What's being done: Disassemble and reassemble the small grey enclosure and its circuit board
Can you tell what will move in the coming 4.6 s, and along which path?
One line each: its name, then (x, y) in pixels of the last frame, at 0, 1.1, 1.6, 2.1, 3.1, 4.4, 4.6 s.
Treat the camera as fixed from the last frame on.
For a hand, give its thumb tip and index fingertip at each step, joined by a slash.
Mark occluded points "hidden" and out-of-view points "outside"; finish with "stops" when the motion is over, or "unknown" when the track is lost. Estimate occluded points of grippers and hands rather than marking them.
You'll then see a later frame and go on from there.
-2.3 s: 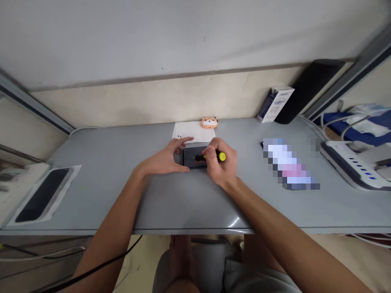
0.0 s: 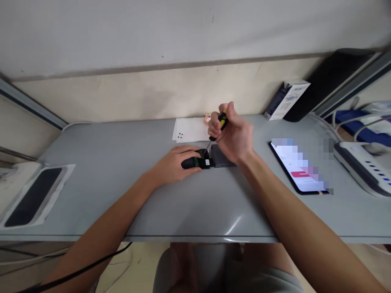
right hand: (237, 92)/(222, 117) (230, 98)/(226, 119) (228, 100)/(224, 118) (224, 101)/(221, 117) (227, 98)/(221, 118) (231, 96)/(226, 119) (228, 96)/(221, 116)

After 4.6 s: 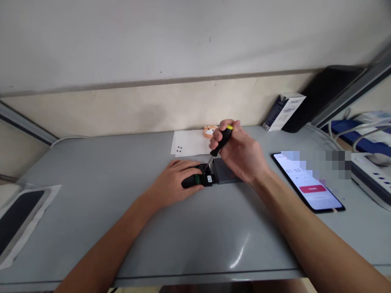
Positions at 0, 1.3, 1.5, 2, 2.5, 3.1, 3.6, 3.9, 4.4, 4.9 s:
black and yellow screwdriver: (220, 144) (221, 145) (221, 145) (219, 146) (221, 145) (219, 147) (224, 144) (214, 145) (202, 147) (187, 146)
tiny black screw: hidden hidden hidden hidden hidden hidden (198, 171) (182, 162) (185, 161) hidden
left hand: (202, 186)/(204, 176) (202, 185)/(202, 176) (201, 185)/(202, 175) (202, 184)/(202, 172) (200, 184)/(204, 172) (201, 184)/(204, 172) (195, 172)/(197, 174) (181, 160)/(181, 166) (186, 162)/(188, 164) (190, 145)/(189, 148)
right hand: (232, 111)/(225, 131) (245, 107)/(226, 134) (247, 107)/(226, 134) (245, 108)/(225, 135) (248, 108)/(225, 135) (244, 108)/(223, 138) (245, 108)/(238, 130) (234, 115)/(228, 135) (208, 121)/(206, 137) (193, 126)/(180, 140)

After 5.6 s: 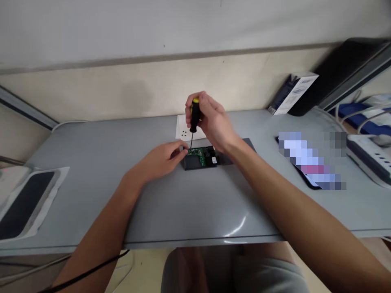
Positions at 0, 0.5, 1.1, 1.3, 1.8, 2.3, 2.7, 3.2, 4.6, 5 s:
black and yellow screwdriver: (194, 120) (200, 122) (201, 121) (204, 120) stops
right hand: (201, 81)/(193, 108) (209, 82)/(203, 107) (217, 79)/(203, 109) (228, 77)/(209, 106) (228, 76)/(208, 105) (226, 79)/(206, 105) (225, 81)/(205, 106) (226, 78)/(207, 107) (220, 82)/(200, 100) (224, 80)/(203, 106)

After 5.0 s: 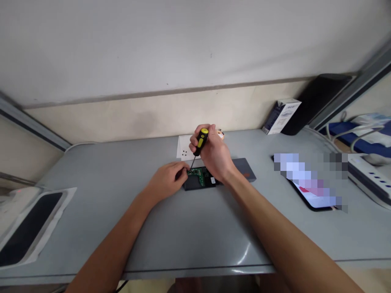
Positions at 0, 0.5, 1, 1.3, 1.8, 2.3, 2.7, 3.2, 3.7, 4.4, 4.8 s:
right hand: (216, 115)/(200, 133) (210, 119)/(199, 129) (215, 116)/(200, 129) (197, 127)/(200, 133) (203, 124)/(205, 136) (207, 122)/(207, 136) (212, 118)/(206, 135) (205, 126)/(198, 141) (211, 118)/(198, 134) (204, 123)/(205, 136) (220, 113)/(201, 135)

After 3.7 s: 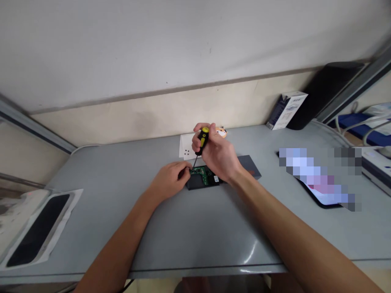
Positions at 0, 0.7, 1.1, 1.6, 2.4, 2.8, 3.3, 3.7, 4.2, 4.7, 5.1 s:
black and yellow screwdriver: (202, 142) (205, 143) (203, 142) (203, 143) (204, 142) (204, 142) (205, 142) (205, 142) (208, 141) (225, 131) (238, 128)
tiny black screw: hidden hidden hidden hidden hidden hidden hidden hidden (192, 167) (189, 159) (207, 146)
left hand: (187, 170)/(192, 174) (187, 170)/(191, 173) (187, 170)/(191, 172) (187, 170)/(191, 173) (186, 169)/(189, 173) (186, 170)/(190, 172) (186, 170)/(190, 172) (187, 170)/(190, 172) (189, 169)/(192, 170) (187, 160)/(188, 164) (208, 145)/(206, 152)
right hand: (211, 115)/(199, 132) (205, 120)/(206, 134) (220, 110)/(201, 133) (223, 110)/(203, 135) (224, 109)/(204, 136) (223, 110)/(204, 135) (225, 108)/(206, 134) (226, 108)/(206, 134) (229, 107)/(210, 132) (247, 98)/(229, 122) (259, 98)/(244, 122)

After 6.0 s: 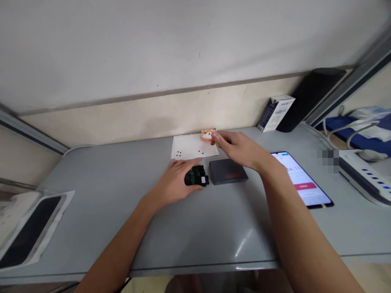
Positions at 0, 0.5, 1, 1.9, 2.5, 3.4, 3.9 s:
black and yellow screwdriver: (225, 140) (231, 154) (229, 151) (224, 151) (224, 149) (224, 147) (221, 144)
green circuit board: (195, 176) (206, 186) (214, 203) stops
left hand: (201, 186)/(203, 160) (211, 195)/(218, 172) (223, 209)/(221, 185) (176, 168)/(177, 171) (175, 164)/(176, 168) (172, 160)/(174, 160) (175, 161)/(180, 159)
right hand: (210, 132)/(214, 149) (224, 168)/(221, 159) (220, 162)/(223, 159) (212, 156)/(218, 158) (211, 153)/(219, 156) (213, 152)/(217, 153) (211, 142)/(213, 144)

